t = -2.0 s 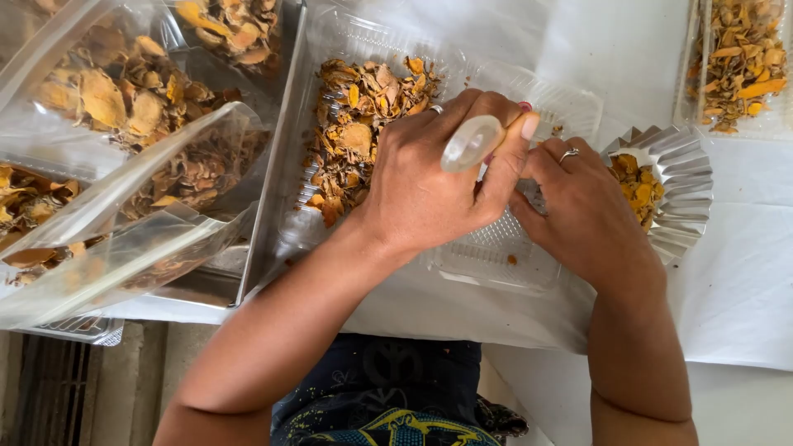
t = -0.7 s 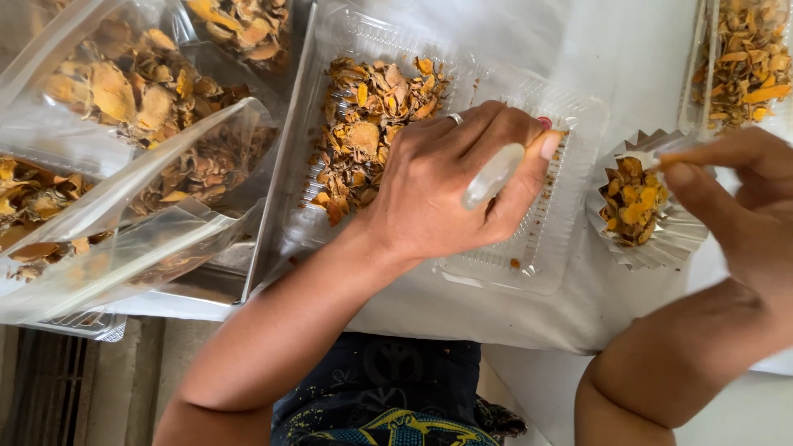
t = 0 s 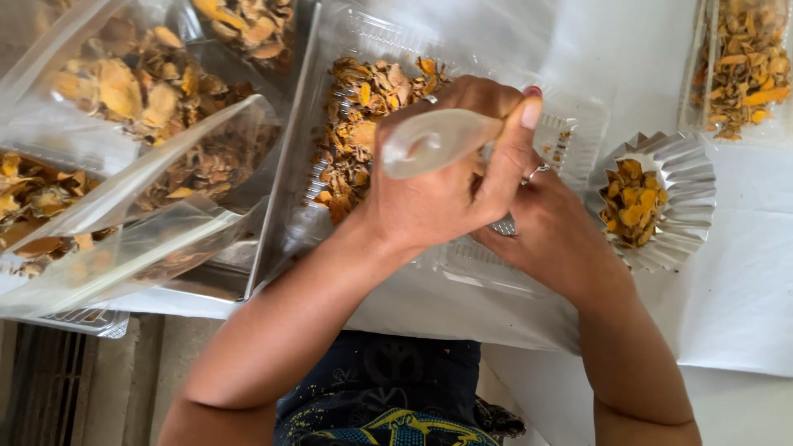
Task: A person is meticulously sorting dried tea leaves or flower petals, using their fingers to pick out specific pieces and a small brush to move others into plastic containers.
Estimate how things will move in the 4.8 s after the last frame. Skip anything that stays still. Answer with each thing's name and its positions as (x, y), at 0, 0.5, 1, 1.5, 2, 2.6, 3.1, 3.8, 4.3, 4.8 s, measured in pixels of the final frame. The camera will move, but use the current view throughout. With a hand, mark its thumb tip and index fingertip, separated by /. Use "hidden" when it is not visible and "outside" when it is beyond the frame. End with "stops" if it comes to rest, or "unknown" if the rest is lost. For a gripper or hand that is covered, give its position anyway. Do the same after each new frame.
clear-handled brush with red bristles: (461, 134) (466, 133) (462, 145) (467, 195) (462, 186) (390, 211) (367, 211) (362, 210) (356, 201) (359, 185)
open clear clamshell container with dried pieces: (451, 159) (451, 159) (451, 159) (451, 159) (451, 159) (451, 159) (462, 161) (496, 174) (500, 180) (500, 180)
left hand: (537, 115)/(512, 131) (528, 110)/(508, 125) (536, 113)/(522, 123) (558, 155)/(543, 166) (556, 139)/(525, 165) (496, 125)/(492, 90) (481, 120)/(477, 98) (480, 105)/(479, 91) (480, 94)/(480, 71) (520, 105)/(504, 142)
right hand: (462, 225)/(474, 154) (490, 213)/(505, 201) (529, 182)/(530, 172) (605, 145)/(600, 130) (680, 186)/(679, 170) (526, 217)/(526, 192) (468, 257)/(467, 211) (488, 264)/(498, 234) (483, 179)/(501, 173) (521, 177)/(524, 186)

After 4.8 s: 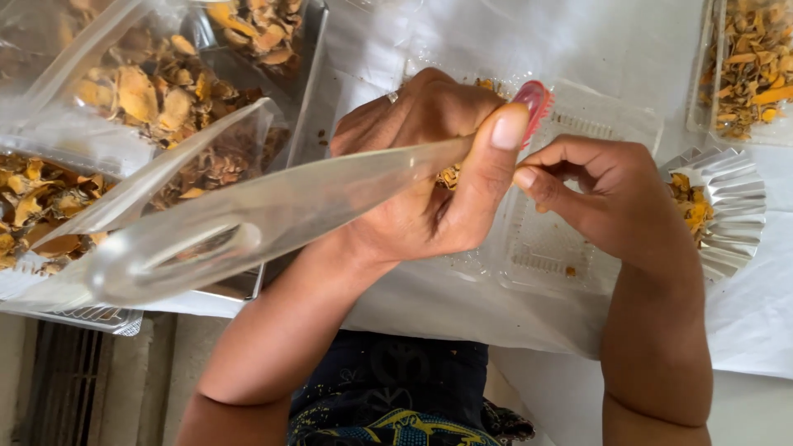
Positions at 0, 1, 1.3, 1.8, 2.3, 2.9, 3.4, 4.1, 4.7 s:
clear-handled brush with red bristles: (353, 188) (397, 147) (417, 134) (426, 127) (535, 221) (452, 171) (463, 167) (415, 256) (431, 233)
left hand: (506, 109)/(496, 145) (511, 116)/(509, 89) (514, 108)/(479, 141) (510, 111)/(528, 99) (522, 176)/(502, 157) (518, 113)/(494, 130) (516, 115)/(514, 122) (526, 167)/(487, 189) (537, 128)/(514, 117)
right hand: (521, 179)/(524, 189) (523, 195)/(537, 183) (482, 209)/(490, 191) (495, 193)/(498, 180) (529, 156)/(529, 163) (495, 201)/(490, 176) (482, 210)/(489, 183) (554, 141)/(545, 134) (577, 144)/(570, 135)

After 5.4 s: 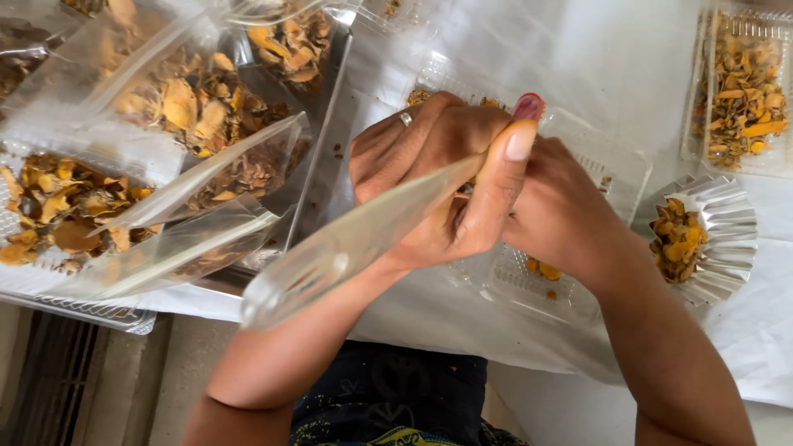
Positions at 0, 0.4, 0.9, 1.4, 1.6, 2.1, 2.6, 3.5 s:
clear-handled brush with red bristles: (403, 211) (402, 214) (468, 275) (529, 198) (486, 199) (495, 211) (494, 131) (482, 133)
brown-orange dried slice: hidden (537, 178) (532, 135) (538, 219) (540, 244) stops
left hand: (525, 121)/(508, 145) (515, 124)/(532, 125) (552, 187)/(543, 178) (533, 151)/(492, 156) (523, 129)/(501, 138) (524, 135)/(489, 146) (537, 143)/(502, 157) (501, 115)/(487, 112)
right hand: (482, 181)/(493, 188) (507, 195)/(505, 187) (534, 151)/(538, 140) (576, 234)/(574, 229) (537, 208)/(539, 206) (495, 219)/(483, 201) (544, 169)/(536, 144) (459, 220)/(474, 237)

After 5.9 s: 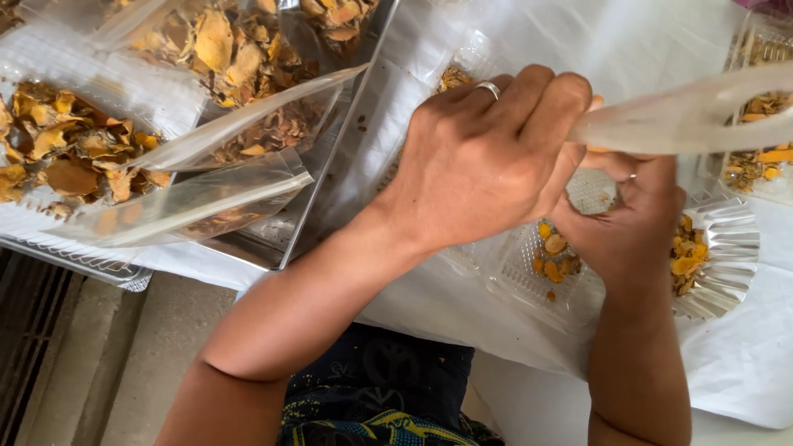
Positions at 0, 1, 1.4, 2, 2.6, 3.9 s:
clear-handled brush with red bristles: (650, 124) (591, 126) (655, 138) (616, 130) (600, 137) (532, 262)
open clear clamshell container with dried pieces: (520, 186) (520, 186) (520, 186) (520, 186) (541, 184) (560, 195)
left hand: (574, 105)/(564, 107) (563, 103)/(555, 110) (592, 152)/(573, 156) (564, 121)/(552, 130) (574, 131)/(560, 129) (624, 165)/(592, 186)
right hand: (553, 173)/(594, 133) (547, 183)/(581, 202) (567, 159)/(615, 180) (586, 239)/(580, 231) (544, 306)/(539, 280) (578, 186)/(584, 182)

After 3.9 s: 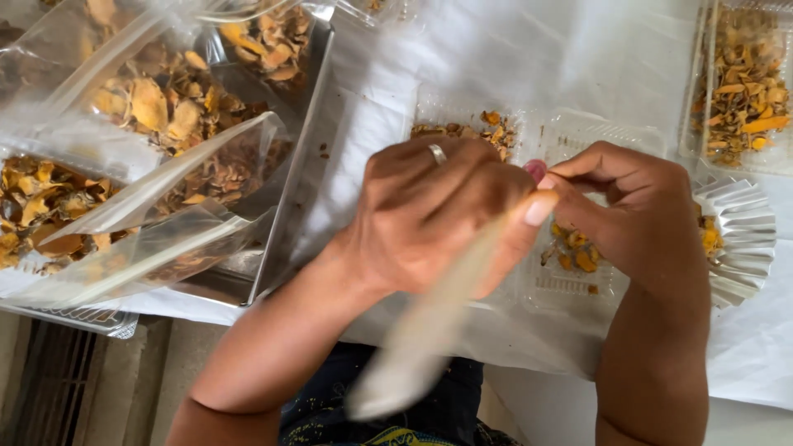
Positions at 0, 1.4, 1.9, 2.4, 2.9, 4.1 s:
clear-handled brush with red bristles: (456, 282) (478, 152) (529, 147) (522, 132) (419, 104) (514, 107)
left hand: (529, 177)/(508, 200) (524, 163)/(512, 144) (495, 144)/(485, 148) (482, 141)/(471, 148) (501, 144)/(477, 173) (498, 133)/(483, 131)
right hand: (538, 188)/(545, 183) (533, 182)/(524, 192) (552, 210)/(572, 209) (500, 220)/(509, 206) (530, 193)/(538, 193) (486, 224)/(499, 216)

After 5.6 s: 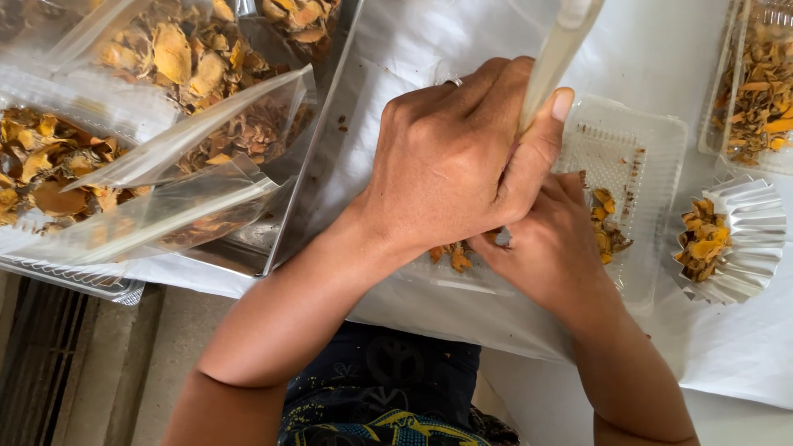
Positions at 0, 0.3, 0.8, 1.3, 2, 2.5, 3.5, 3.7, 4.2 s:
clear-handled brush with red bristles: (549, 64) (545, 62) (548, 65) (635, 116) (584, 86) (581, 88) (567, 82) (565, 86) (492, 98)
broad dried orange slice: hidden hidden hidden hidden (583, 216) (586, 222) (593, 237) hidden hidden
narrow dried orange slice: hidden hidden hidden hidden hidden hidden (605, 179) (573, 224) hidden
left hand: (554, 97)/(524, 114) (555, 98)/(517, 118) (555, 100)/(518, 119) (568, 158)/(555, 147) (559, 126)/(541, 117) (554, 122)/(539, 118) (564, 122)/(548, 118) (570, 120)/(535, 123) (568, 107)/(537, 127)
right hand: (471, 219)/(493, 202) (487, 223)/(508, 234) (492, 222)/(503, 224) (554, 171)/(577, 211) (597, 206)/(616, 220) (505, 214)/(508, 202) (614, 175)/(625, 165) (592, 204)/(599, 202) (484, 216)/(484, 183)

